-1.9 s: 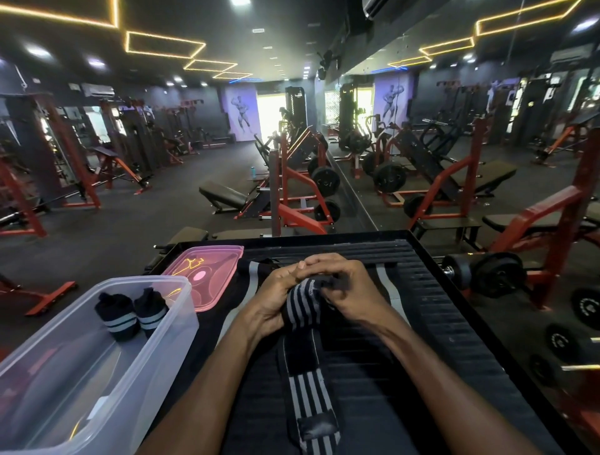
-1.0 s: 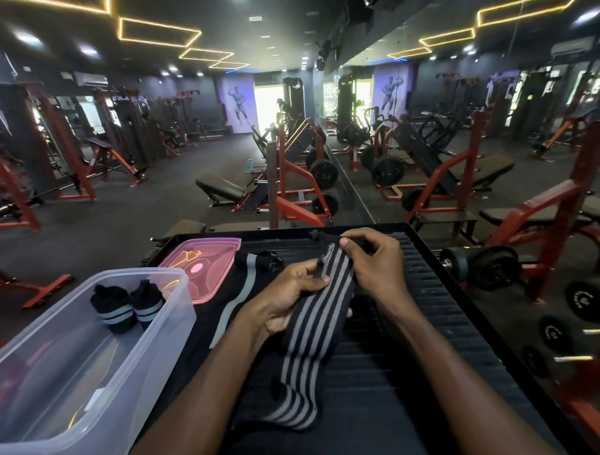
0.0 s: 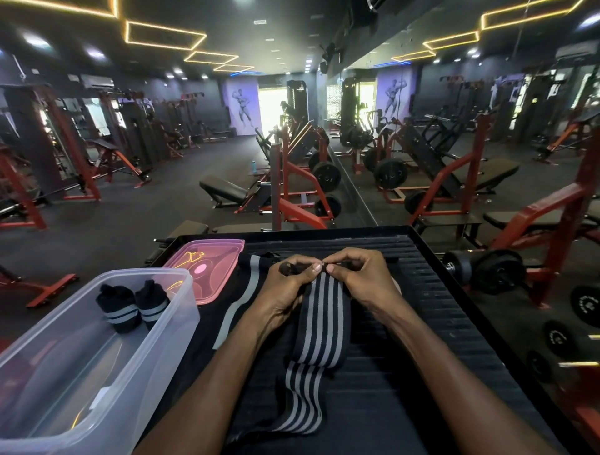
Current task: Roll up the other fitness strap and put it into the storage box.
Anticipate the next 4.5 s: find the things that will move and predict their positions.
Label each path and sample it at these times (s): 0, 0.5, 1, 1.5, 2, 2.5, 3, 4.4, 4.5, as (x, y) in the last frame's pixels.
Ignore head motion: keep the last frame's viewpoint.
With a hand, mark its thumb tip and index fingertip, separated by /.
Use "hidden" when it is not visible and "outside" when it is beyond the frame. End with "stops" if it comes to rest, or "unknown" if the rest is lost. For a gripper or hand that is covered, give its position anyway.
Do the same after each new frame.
black wrist strap with four grey stripes: (319, 342) (318, 342) (315, 341) (313, 338) (331, 325) (340, 328) (328, 327) (318, 321) (317, 321)

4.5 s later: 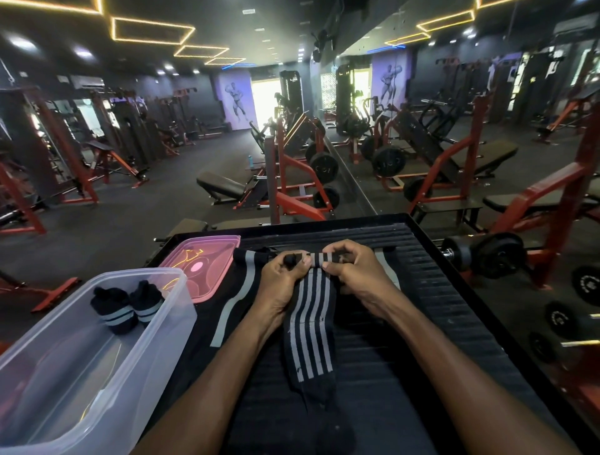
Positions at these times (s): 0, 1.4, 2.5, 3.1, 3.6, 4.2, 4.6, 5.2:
black wrist strap with four grey stripes: (313, 314) (304, 306) (310, 303) (310, 290) (315, 287) (307, 286) (313, 275) (317, 269)
left hand: (311, 261)/(311, 258) (296, 258)/(295, 257) (304, 260)/(302, 245) (301, 259)/(306, 256) (302, 254)/(314, 256) (300, 250)/(307, 253) (308, 260)/(308, 254) (308, 261)/(307, 257)
right hand: (323, 262)/(322, 255) (307, 262)/(302, 254) (312, 252)/(310, 253) (312, 252)/(310, 249) (316, 249)/(312, 250) (311, 263)/(304, 250) (319, 255)/(314, 249) (327, 271)/(314, 251)

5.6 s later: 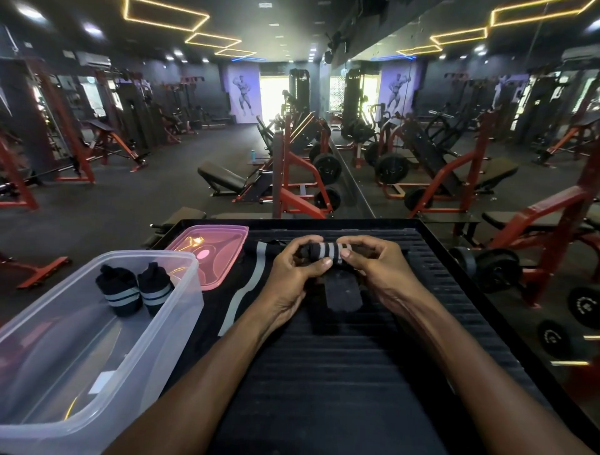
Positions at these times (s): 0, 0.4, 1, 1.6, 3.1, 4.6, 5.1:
black wrist strap with four grey stripes: (328, 257) (327, 258) (329, 257) (319, 259) (104, 276) (84, 321) (84, 321)
rolled black wrist strap with four grey stripes: hidden hidden (343, 280) (343, 280) (343, 280) (343, 280) (336, 293)
left hand: (330, 259)/(327, 243) (325, 265)/(328, 248) (324, 268)/(328, 253) (305, 253)/(300, 232) (43, 290)/(61, 297) (103, 257)/(114, 254) (229, 269)/(236, 273)
right hand: (339, 253)/(337, 241) (337, 252)/(332, 246) (333, 261)/(332, 243) (313, 271)/(313, 251) (123, 287)/(102, 259) (164, 253)/(162, 255) (323, 288)/(329, 265)

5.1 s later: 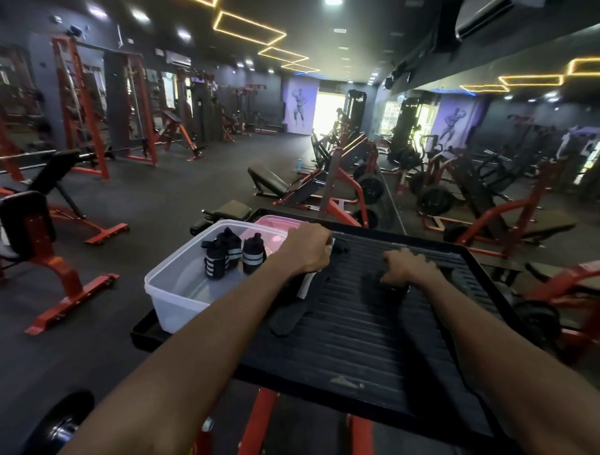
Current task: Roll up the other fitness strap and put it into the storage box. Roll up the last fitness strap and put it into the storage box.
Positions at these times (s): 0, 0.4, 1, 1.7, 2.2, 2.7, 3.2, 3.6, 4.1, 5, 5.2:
rolled black wrist strap with four grey stripes: (394, 285) (373, 265) (274, 232) (242, 268) stops
black wrist strap with one grey stripe: (306, 285) (306, 285) (306, 285) (306, 285) (306, 285) (306, 285) (337, 272) (377, 291) (409, 309) (414, 322) (409, 318)
left hand: (322, 247)/(324, 252) (314, 248)/(317, 254) (214, 228)/(220, 222) (205, 251)/(208, 250) (235, 224)/(238, 221) (331, 250)/(326, 250) (347, 281)/(328, 267) (376, 270)/(365, 282) (385, 276)/(387, 280) (407, 290)/(408, 299) (390, 267)/(392, 285)
right hand: (381, 281)/(387, 266) (372, 263)/(374, 260) (272, 223)/(270, 217) (238, 259)/(237, 254) (248, 226)/(245, 223) (326, 264)/(325, 271) (344, 271)/(340, 273) (380, 283)/(373, 281) (410, 290)/(405, 288) (402, 286)/(402, 280) (406, 279)/(406, 268)

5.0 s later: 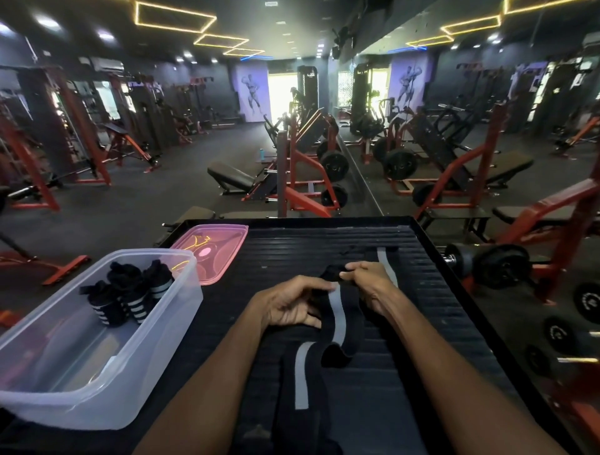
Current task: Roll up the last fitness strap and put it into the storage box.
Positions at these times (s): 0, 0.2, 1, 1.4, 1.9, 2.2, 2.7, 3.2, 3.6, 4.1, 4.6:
black wrist strap with one grey stripe: (323, 345) (319, 339) (333, 353) (332, 350) (333, 349) (331, 351) (332, 350) (331, 350) (329, 349) (329, 345) (328, 342)
left hand: (336, 289)/(344, 297) (319, 265)/(328, 283) (325, 280)/(330, 278) (320, 270)/(323, 267) (320, 268)/(323, 264) (321, 270)/(324, 262) (321, 266)/(325, 261) (323, 270)/(326, 261) (316, 271)/(324, 258) (323, 268)/(327, 260) (322, 269)/(325, 258)
right hand: (341, 280)/(342, 271) (345, 271)/(343, 258) (326, 269)/(325, 270) (330, 266)/(330, 270) (326, 267)/(326, 263) (329, 265)/(327, 262) (335, 263)/(331, 260) (334, 268)/(333, 262) (334, 265)/(329, 260) (336, 266)/(331, 257) (339, 262)/(334, 259)

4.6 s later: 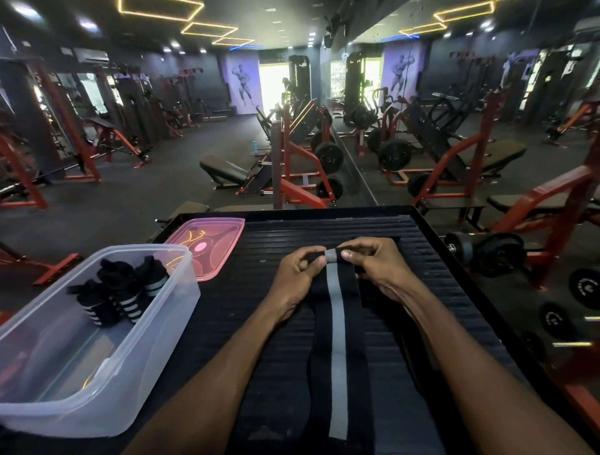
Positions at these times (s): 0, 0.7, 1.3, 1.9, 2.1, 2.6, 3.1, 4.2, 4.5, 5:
black wrist strap with one grey stripe: (338, 338) (336, 337) (338, 336) (342, 332) (341, 330) (345, 326) (343, 319) (339, 309) (335, 304) (340, 297)
left hand: (324, 261)/(328, 249) (312, 262)/(321, 254) (325, 265)/(329, 255) (326, 266)/(328, 253) (322, 264)/(327, 255) (328, 261)/(328, 259) (330, 261)/(330, 261) (327, 258)/(330, 259) stops
right hand: (341, 254)/(337, 250) (342, 260)/(333, 253) (336, 260)/(332, 259) (334, 263)/(333, 257) (330, 262)/(330, 255) (335, 265)/(331, 253) (335, 274)/(333, 259) (333, 268)/(330, 254) (329, 260)/(329, 258) (329, 258)/(328, 257)

